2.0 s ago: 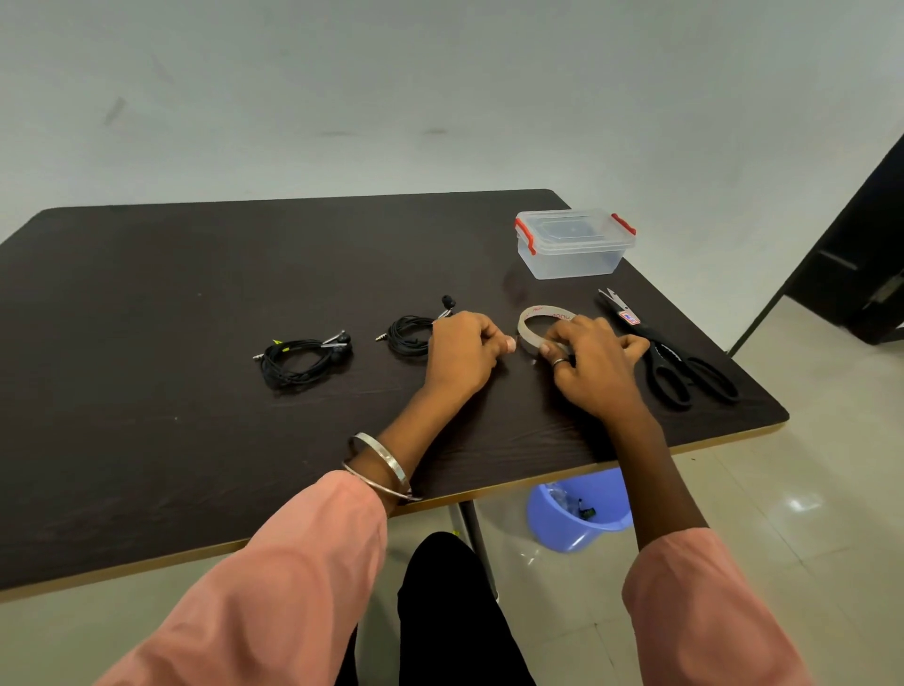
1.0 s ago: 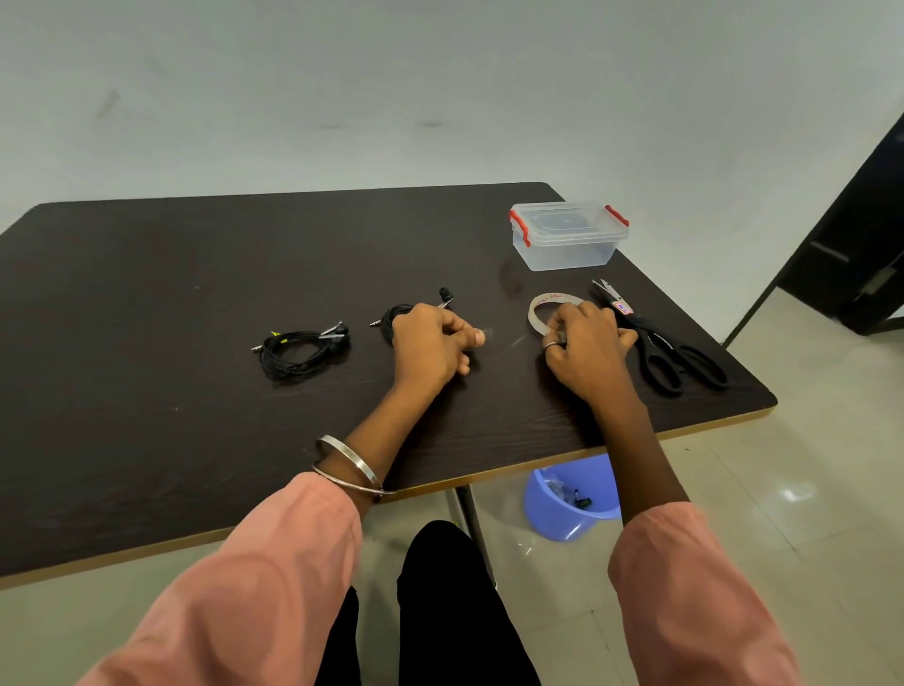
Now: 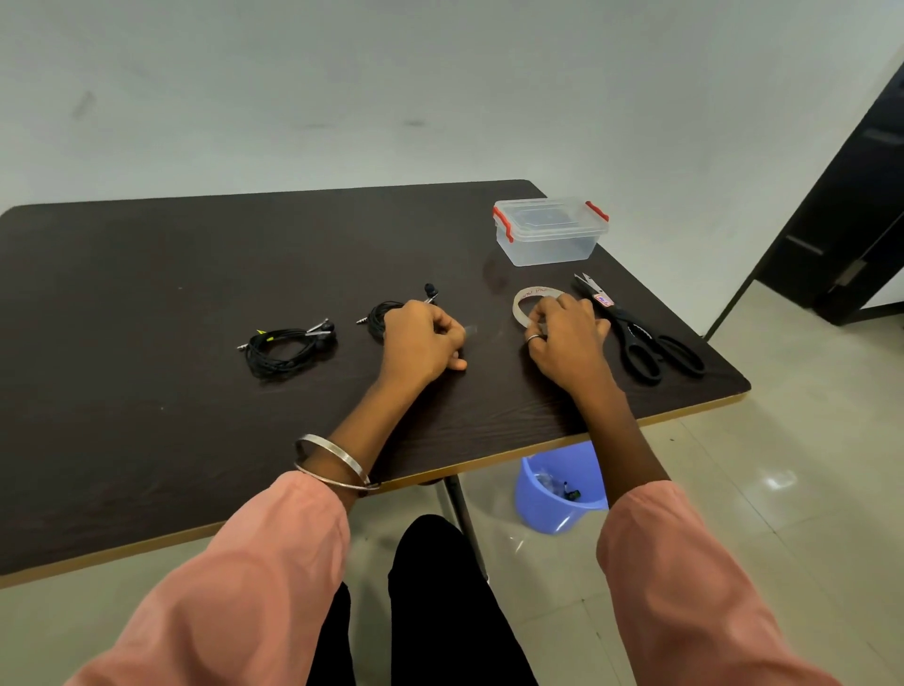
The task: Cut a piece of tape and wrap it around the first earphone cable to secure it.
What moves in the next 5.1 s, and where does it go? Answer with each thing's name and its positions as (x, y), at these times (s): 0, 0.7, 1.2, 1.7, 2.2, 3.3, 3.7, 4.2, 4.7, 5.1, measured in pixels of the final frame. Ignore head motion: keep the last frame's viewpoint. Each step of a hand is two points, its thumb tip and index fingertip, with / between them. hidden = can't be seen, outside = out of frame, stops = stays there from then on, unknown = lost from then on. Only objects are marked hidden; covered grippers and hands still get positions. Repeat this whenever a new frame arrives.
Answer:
black-handled scissors: (631, 330) (621, 325) (602, 289) (560, 325) (529, 318) (540, 308) (550, 311) (554, 294) (610, 303) (605, 310)
piece of clear tape: hidden hidden hidden hidden hidden hidden (476, 320) (523, 324) (512, 310) (475, 308)
left hand: (455, 331)/(460, 339) (455, 311)/(460, 321) (462, 293)/(460, 301) (460, 289)/(456, 292) (450, 305)/(453, 306) (443, 302)/(448, 313) (474, 319)/(481, 322) (523, 346)/(532, 326) (506, 332)/(514, 333) (466, 321)/(490, 306)
right hand: (535, 324)/(534, 320) (635, 360)/(653, 334) (611, 334)/(637, 272) (583, 384)/(593, 273) (568, 346)/(556, 261) (554, 372)/(580, 284) (535, 354)/(576, 309) (541, 330)/(571, 277) (582, 330)/(643, 306) (610, 347)/(631, 325)

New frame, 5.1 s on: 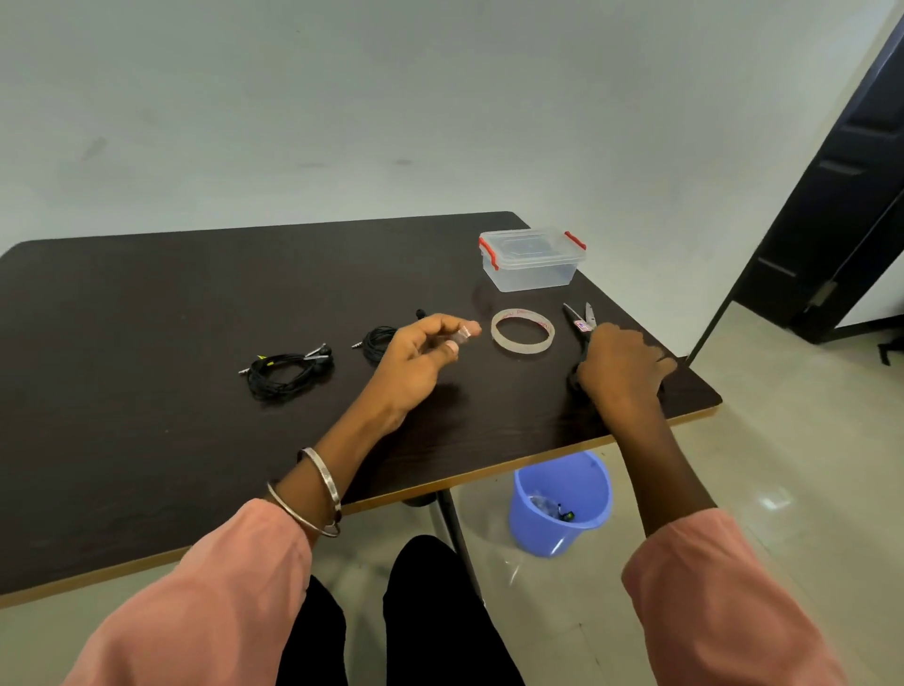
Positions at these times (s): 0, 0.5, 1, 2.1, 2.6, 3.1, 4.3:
black-handled scissors: (583, 332) (598, 352) stops
coiled black earphones with yellow mark: (288, 373) (288, 373) (288, 373) (297, 364) (298, 365) (305, 362) (333, 375)
piece of clear tape: (463, 332) (384, 344) (325, 312) (295, 335) (296, 334) (302, 334) hidden
left hand: (455, 345)/(477, 330) (380, 355)/(403, 325) (247, 335)/(266, 320) (289, 337)/(296, 335) (290, 339)/(296, 331) (296, 333)/(304, 329) (323, 348)/(328, 348)
right hand: (590, 367)/(608, 346) (387, 334)/(385, 349) (330, 313)/(323, 316) (307, 325)/(297, 323) (311, 345)/(301, 329) (317, 327)/(304, 329) (345, 341)/(349, 347)

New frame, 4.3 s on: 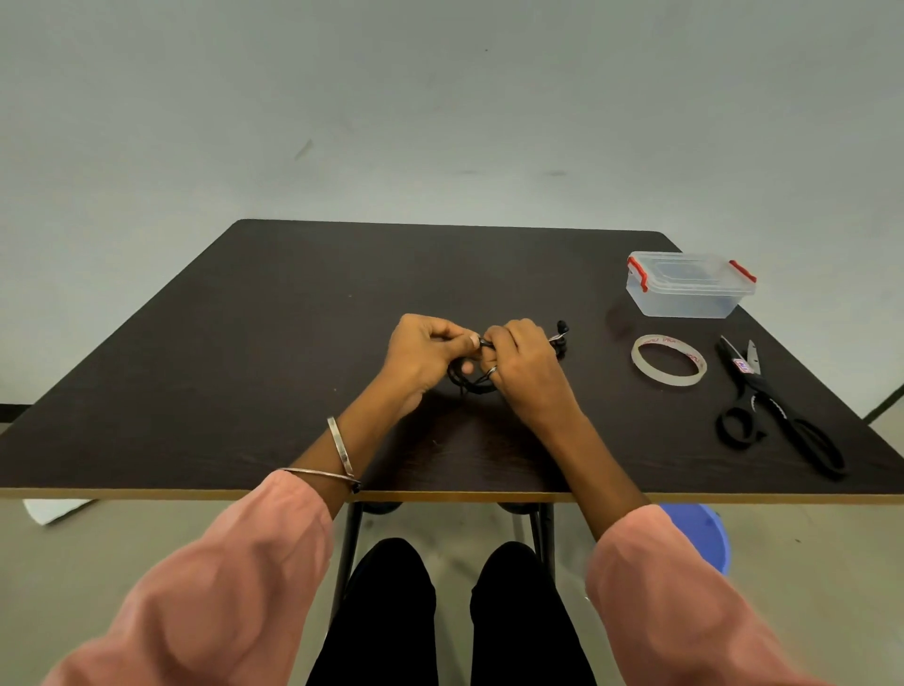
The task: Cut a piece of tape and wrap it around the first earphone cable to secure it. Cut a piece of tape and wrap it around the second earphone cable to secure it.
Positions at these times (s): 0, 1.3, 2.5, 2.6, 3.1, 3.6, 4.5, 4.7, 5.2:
roll of clear tape: (668, 359) (668, 359) (668, 359) (668, 359) (668, 359) (677, 354) (674, 361) (677, 362) (689, 361)
coiled black earphones with yellow mark: (476, 368) (483, 372) (422, 367) stops
left hand: (473, 341)/(477, 343) (478, 351)/(474, 338) (409, 344)/(407, 345) (409, 342)/(407, 346) (555, 347)/(561, 336) (637, 365)/(632, 353) (615, 382)/(619, 379) (610, 374)/(614, 373) (626, 382)/(621, 364)
right hand: (494, 339)/(494, 345) (507, 354)/(475, 299) (494, 374)/(485, 369) (494, 377)/(485, 371) (666, 356)/(650, 344) (664, 379)/(660, 363) (683, 393)/(665, 378) stops

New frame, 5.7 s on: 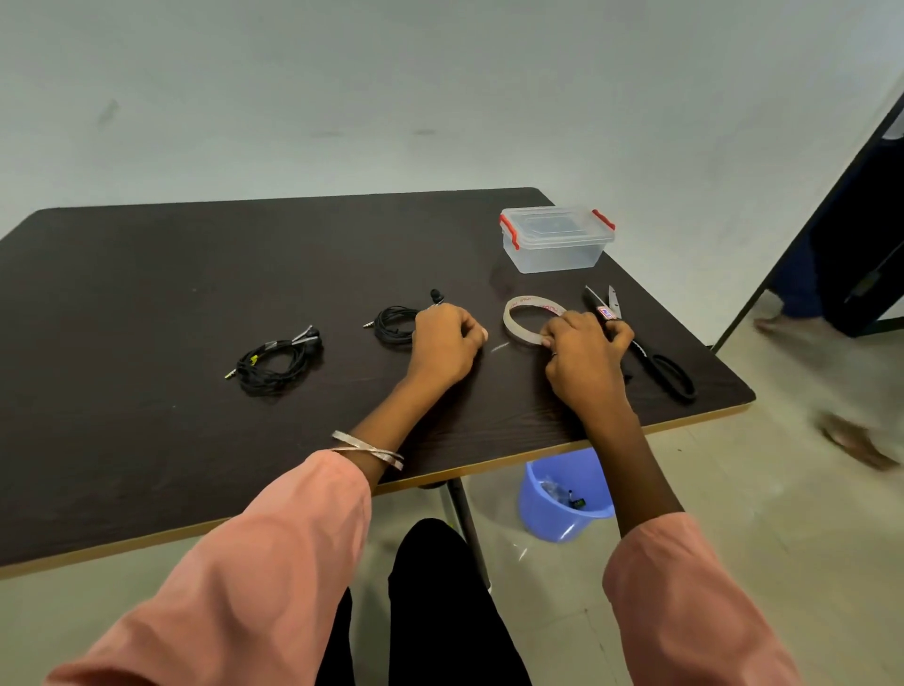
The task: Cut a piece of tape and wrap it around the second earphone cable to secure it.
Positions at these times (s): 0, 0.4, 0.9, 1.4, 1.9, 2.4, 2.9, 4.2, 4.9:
black-handled scissors: (637, 348) (637, 348) (621, 336) (624, 345) (578, 333) (527, 331) (519, 331) (607, 328) (620, 345)
roll of clear tape: (534, 320) (546, 317) (543, 342) stops
left hand: (473, 331)/(476, 343) (448, 327)/(451, 343) (459, 322)/(458, 333) (464, 307)/(458, 313) (467, 301)/(459, 304) (464, 300)/(458, 302) (462, 306)/(458, 304) (439, 311)/(456, 306) (443, 318)/(460, 305)
right hand: (564, 347)/(546, 336) (571, 344)/(562, 332) (605, 367)/(649, 361) (623, 371)/(654, 360) (584, 392)/(638, 353) (564, 358)/(563, 319) (563, 336)/(559, 307) (612, 358)/(648, 345) (491, 317)/(493, 333)

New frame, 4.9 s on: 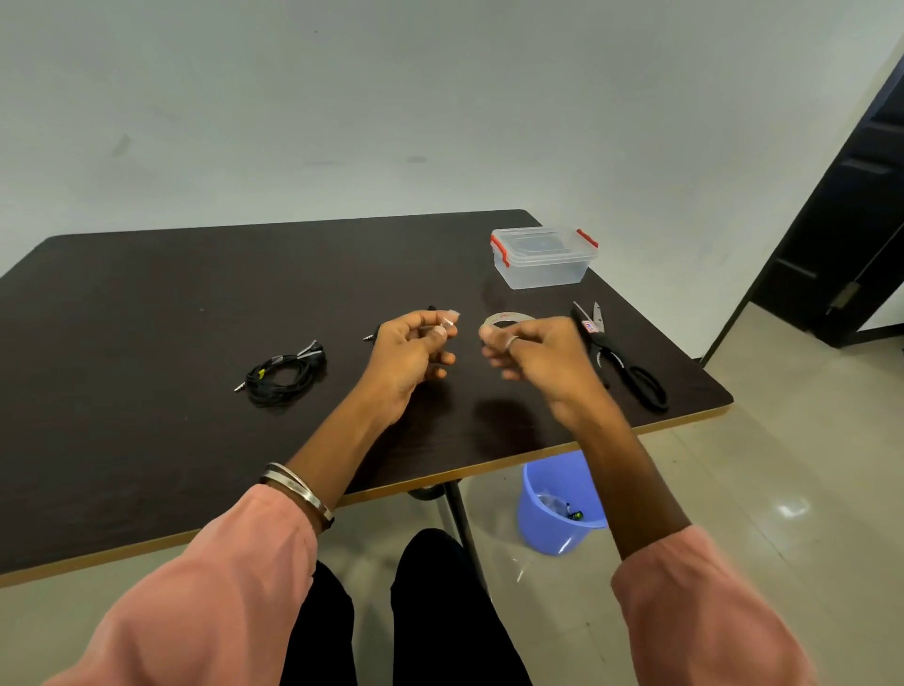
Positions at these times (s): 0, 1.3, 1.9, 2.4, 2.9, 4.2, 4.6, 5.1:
coiled black earphones: (377, 334) (408, 337) (399, 336) (388, 328) (397, 328) (407, 336) stops
piece of clear tape: (451, 318) (401, 293) (392, 316) (383, 308) (388, 322) hidden hidden hidden
left hand: (440, 331)/(455, 318) (390, 320)/(382, 322) (386, 317)/(390, 323) (375, 307)/(384, 305) (380, 304)/(391, 306) (397, 310)/(406, 303) (405, 315)/(410, 301) (395, 310)/(403, 308)
right hand: (484, 328)/(487, 343) (417, 291)/(404, 292) (402, 309)/(396, 309) (391, 324)/(383, 309) (403, 300)/(402, 292) (413, 291)/(410, 288) (416, 300)/(420, 279) (409, 299)/(416, 269)

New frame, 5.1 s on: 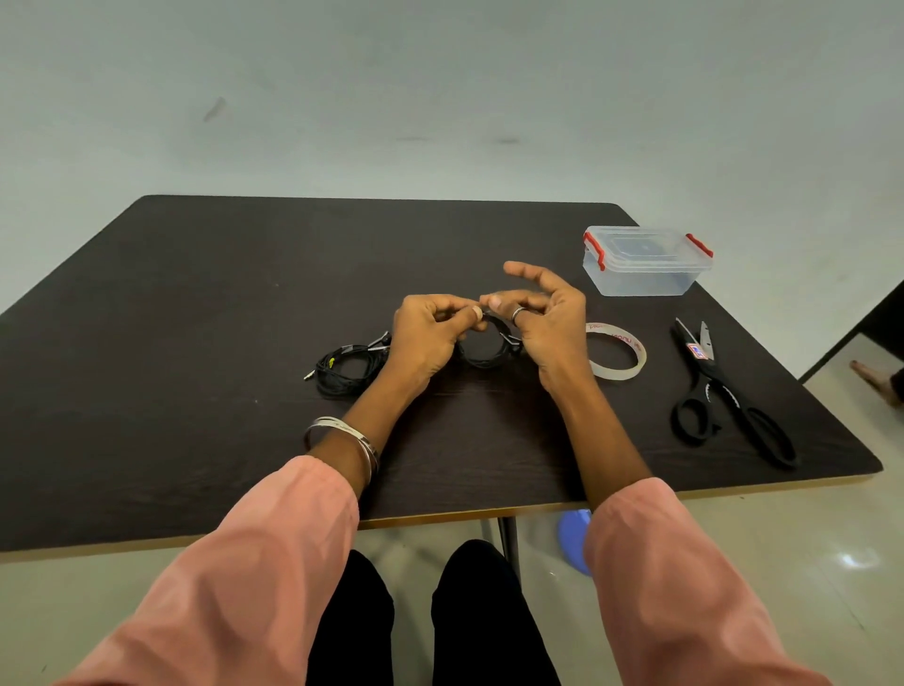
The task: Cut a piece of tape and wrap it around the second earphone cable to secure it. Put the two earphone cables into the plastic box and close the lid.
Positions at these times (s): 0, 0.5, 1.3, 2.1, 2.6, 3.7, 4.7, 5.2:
coiled black earphones: (489, 341) (477, 333) (481, 332) (481, 329) (481, 336) (495, 378) stops
clear plastic box with red latches: (646, 260) (646, 260) (646, 260) (646, 260) (646, 260) (646, 260) (610, 243) (427, 273)
left hand: (477, 310)/(486, 309) (459, 304)/(468, 306) (468, 309)/(477, 312) (474, 307)/(466, 287) (472, 311)/(456, 290) (504, 297)/(504, 308) (559, 222)/(551, 232) (367, 242)/(368, 259)
right hand: (495, 301)/(507, 266) (476, 325)/(484, 269) (494, 318)/(488, 294) (494, 311)/(509, 266) (487, 313)/(507, 267) (578, 293)/(568, 291) (674, 223)/(671, 234) (493, 251)/(495, 262)

